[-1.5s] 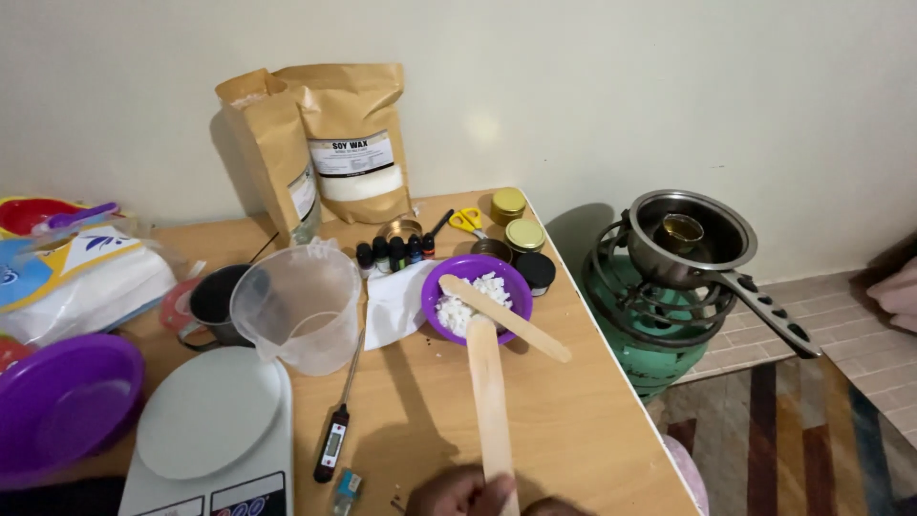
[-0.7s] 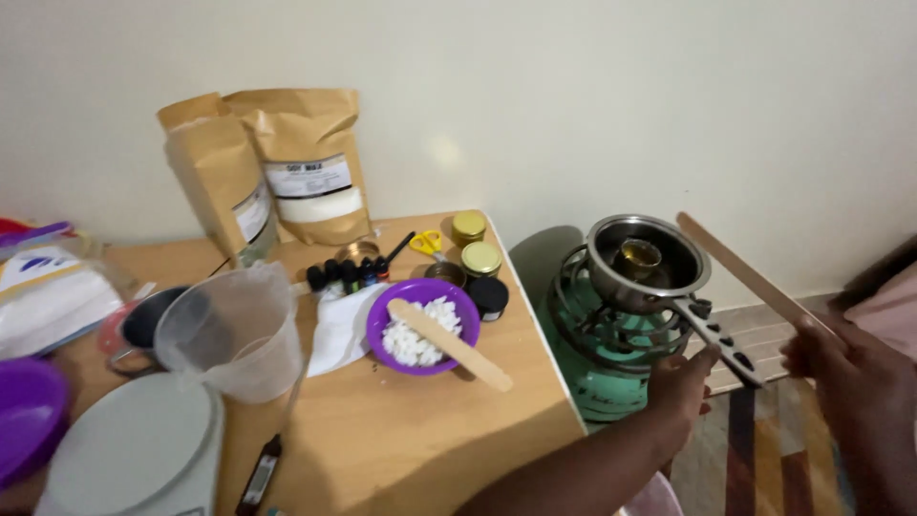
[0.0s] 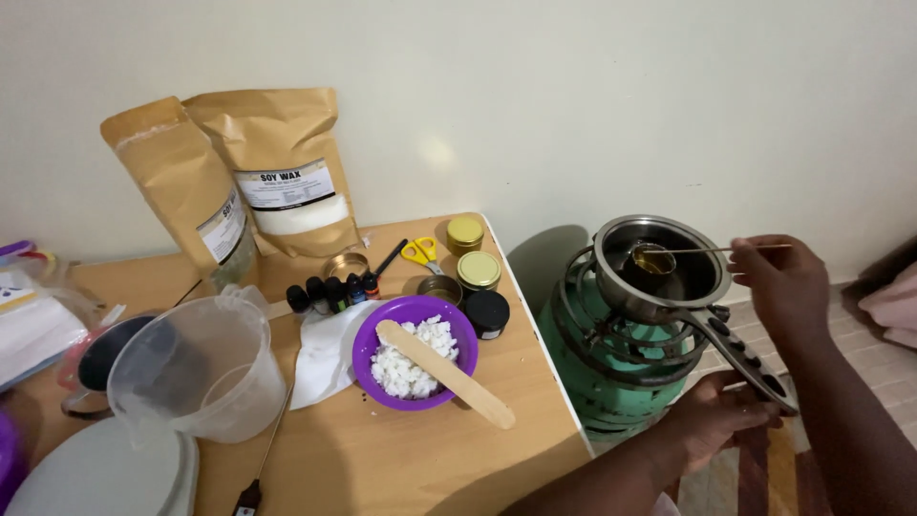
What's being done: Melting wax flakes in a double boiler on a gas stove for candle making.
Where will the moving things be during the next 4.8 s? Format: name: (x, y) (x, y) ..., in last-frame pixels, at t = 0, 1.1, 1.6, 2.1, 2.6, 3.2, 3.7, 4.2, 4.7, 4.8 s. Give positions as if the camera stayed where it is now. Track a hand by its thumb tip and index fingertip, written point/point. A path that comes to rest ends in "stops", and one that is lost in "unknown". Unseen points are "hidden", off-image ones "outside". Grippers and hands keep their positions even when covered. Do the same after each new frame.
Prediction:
flat wooden stirring stick: (714, 249) (688, 261) (687, 262) (688, 263) (698, 232) (687, 238) (688, 245) (685, 243) (675, 242) (673, 241)
small gold metal tin: (652, 261) (646, 258) (642, 256) (644, 254) (646, 259) (647, 259) (641, 256) (641, 257) (631, 259) (627, 256)
left hand: (774, 405)/(772, 392) (771, 401)/(770, 395) (769, 401)/(760, 389) (766, 402)/(760, 390) (762, 397)/(760, 385) (762, 391)/(757, 387) (746, 376)/(752, 385) stops
right hand: (738, 243)/(741, 251) (693, 254)/(698, 261) (694, 256)/(698, 263) (693, 257)/(695, 264) (720, 218)/(726, 230) (697, 223)/(702, 237) (692, 233)/(698, 244) (688, 233)/(697, 240) (679, 230)/(684, 240) (677, 231)/(682, 241)

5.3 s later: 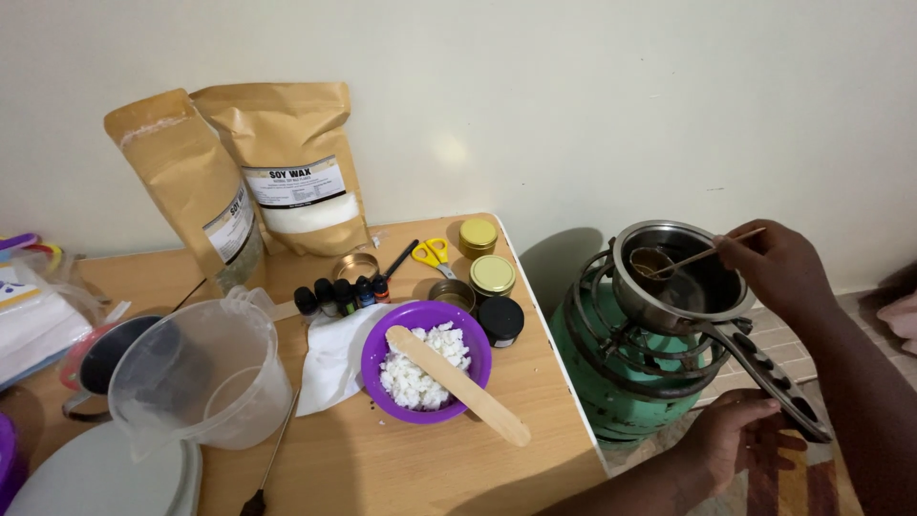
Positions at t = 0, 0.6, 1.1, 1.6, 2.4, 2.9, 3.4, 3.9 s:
flat wooden stirring stick: (706, 254) (702, 251) (711, 256) (722, 268) (724, 273) (723, 276) (713, 269) (731, 280)
small gold metal tin: (651, 265) (654, 258) (662, 260) (672, 261) (670, 263) (669, 269) (662, 259) (678, 274)
right hand: (716, 241)/(722, 250) (706, 240)/(712, 250) (716, 248)/(720, 256) (732, 263)/(735, 268) (737, 269)/(736, 276) (736, 271)/(735, 279) (724, 265)/(726, 270) (742, 274)/(747, 280)

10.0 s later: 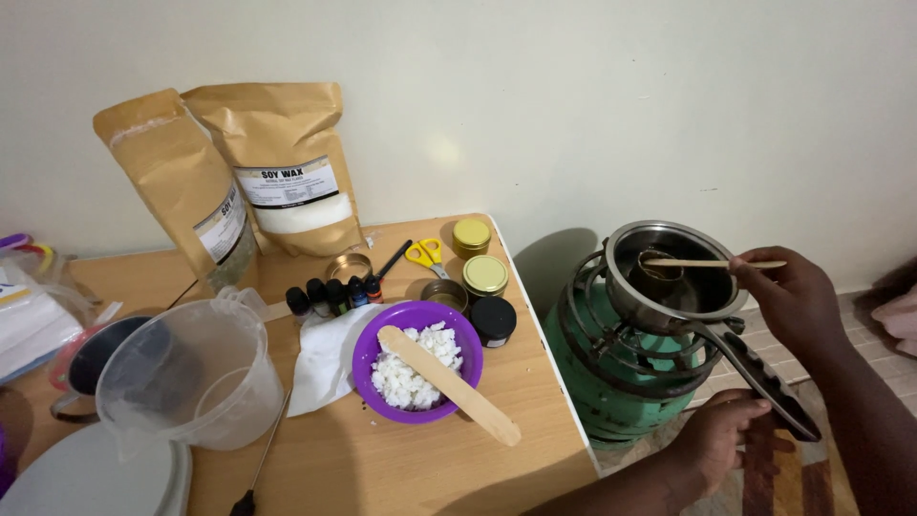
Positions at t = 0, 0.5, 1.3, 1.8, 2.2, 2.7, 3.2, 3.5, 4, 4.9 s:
flat wooden stirring stick: (714, 264) (710, 265) (705, 271) (704, 274) (700, 274) (707, 278) (695, 274) (699, 275) (703, 281) (708, 275)
right hand: (734, 265)/(734, 270) (730, 263)/(734, 270) (715, 269)/(718, 275) (715, 272)/(715, 278) (713, 274)/(715, 277) (718, 275)/(720, 281) (710, 275)/(710, 278) (715, 279)/(715, 280) stops

